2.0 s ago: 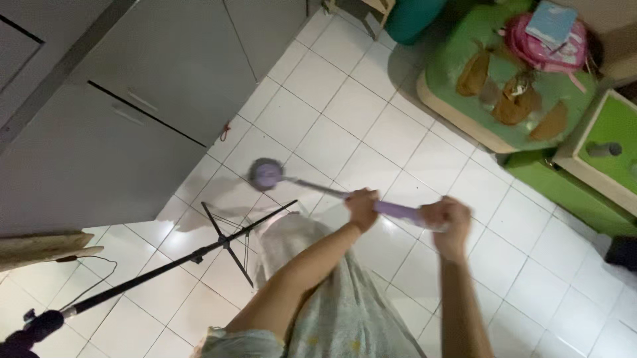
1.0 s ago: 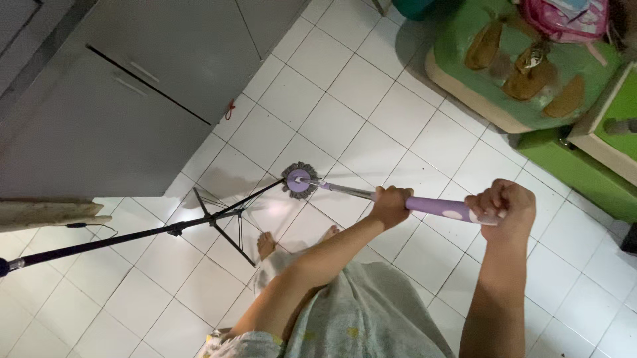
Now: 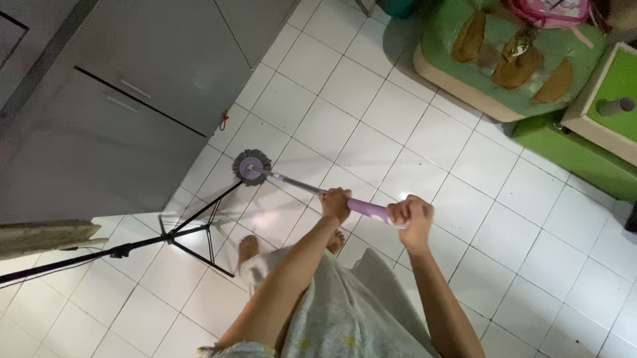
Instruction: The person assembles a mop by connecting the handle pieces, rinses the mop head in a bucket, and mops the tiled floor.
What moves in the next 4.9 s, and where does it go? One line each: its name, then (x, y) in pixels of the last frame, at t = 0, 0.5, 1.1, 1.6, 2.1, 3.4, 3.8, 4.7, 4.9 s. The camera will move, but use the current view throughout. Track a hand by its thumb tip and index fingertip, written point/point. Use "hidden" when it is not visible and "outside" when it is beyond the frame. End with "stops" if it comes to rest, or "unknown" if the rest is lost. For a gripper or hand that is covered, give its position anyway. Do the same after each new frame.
purple-handled spin mop: (326, 195) (386, 195) (263, 173) (353, 241) (316, 300) outside (227, 320) (230, 356) outside
black ring light tripod stand: (95, 256) (22, 282) stops
left hand: (349, 200)/(352, 204) (407, 211)/(408, 213) (289, 190)/(290, 188) (365, 265)/(368, 261) (336, 316)/(336, 313) outside (261, 309)/(263, 306) (268, 347)/(267, 349) outside
right hand: (413, 202)/(414, 217) (500, 221)/(497, 239) (322, 200)/(316, 208) (372, 308)/(355, 312) outside outside outside outside outside

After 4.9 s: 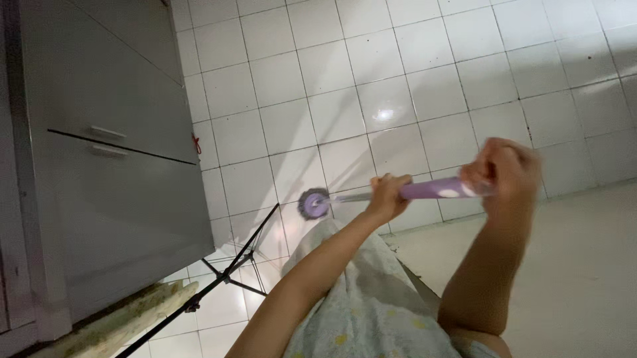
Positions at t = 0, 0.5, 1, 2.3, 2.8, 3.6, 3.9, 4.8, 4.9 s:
purple-handled spin mop: (386, 194) (368, 185) (307, 197) (367, 274) (380, 282) (307, 217) (280, 228) (366, 210) (365, 222)
left hand: (411, 196)/(410, 192) (392, 187)/(392, 190) (332, 200)/(333, 198) (395, 265)/(389, 264) (404, 274)/(401, 270) (332, 219)/(331, 215) (308, 226)/(306, 223) (388, 221)/(389, 217) (389, 232)/(387, 229)
right hand: (492, 154)/(489, 175) (492, 159)/(473, 183) (397, 199)/(376, 219) (449, 312)/(449, 339) (463, 314)/(461, 343) (359, 249)/(352, 267) (336, 238)/(334, 256) (422, 250)/(406, 267) (444, 258)/(428, 279)

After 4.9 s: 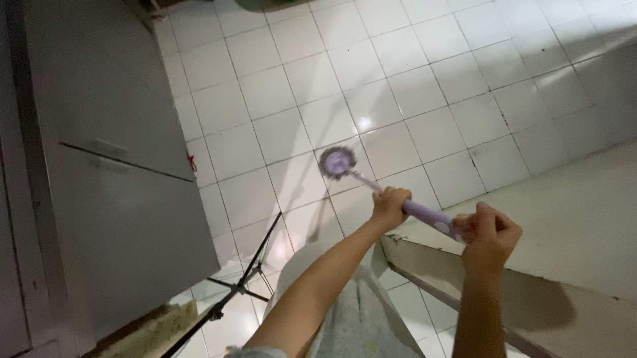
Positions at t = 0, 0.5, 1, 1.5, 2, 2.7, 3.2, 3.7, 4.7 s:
purple-handled spin mop: (388, 196) (325, 196) (344, 177) (288, 220) (393, 206) (431, 266) (370, 315) (450, 328) (369, 336)
left hand: (408, 208)/(406, 205) (349, 203)/(346, 200) (364, 182)/(364, 183) (309, 220)/(310, 219) (405, 216)/(407, 209) (447, 261)/(445, 253) (387, 296)/(382, 291) (458, 315)/(460, 305) (394, 331)/(393, 317)
right hand: (478, 204)/(467, 227) (393, 205)/(386, 221) (405, 178)/(397, 199) (351, 200)/(351, 216) (472, 221)/(460, 235) (526, 278)/(516, 294) (450, 328)/(462, 348) outside outside

